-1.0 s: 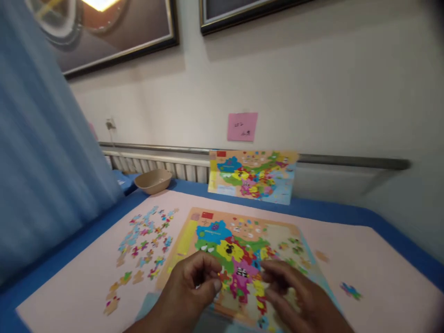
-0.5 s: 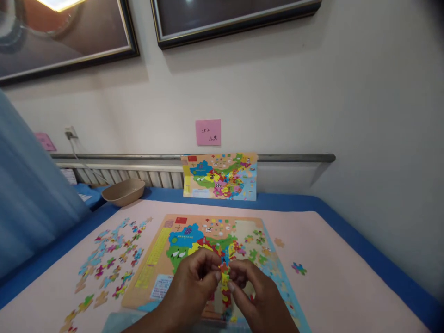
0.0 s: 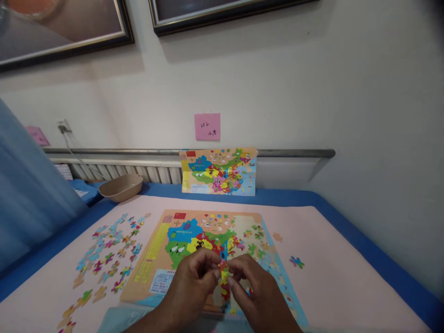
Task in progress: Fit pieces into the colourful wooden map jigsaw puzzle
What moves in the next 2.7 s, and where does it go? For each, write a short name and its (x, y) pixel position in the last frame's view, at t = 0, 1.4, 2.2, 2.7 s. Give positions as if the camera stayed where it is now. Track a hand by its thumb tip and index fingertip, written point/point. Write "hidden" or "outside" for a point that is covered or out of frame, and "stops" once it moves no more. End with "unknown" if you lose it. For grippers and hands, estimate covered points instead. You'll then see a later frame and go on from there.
small colourful jigsaw piece: (223, 267) (224, 272) (225, 276) (225, 276)
left hand: (220, 273)/(221, 267) (215, 280)/(220, 278) (216, 281)/(216, 287) (214, 278)/(217, 285)

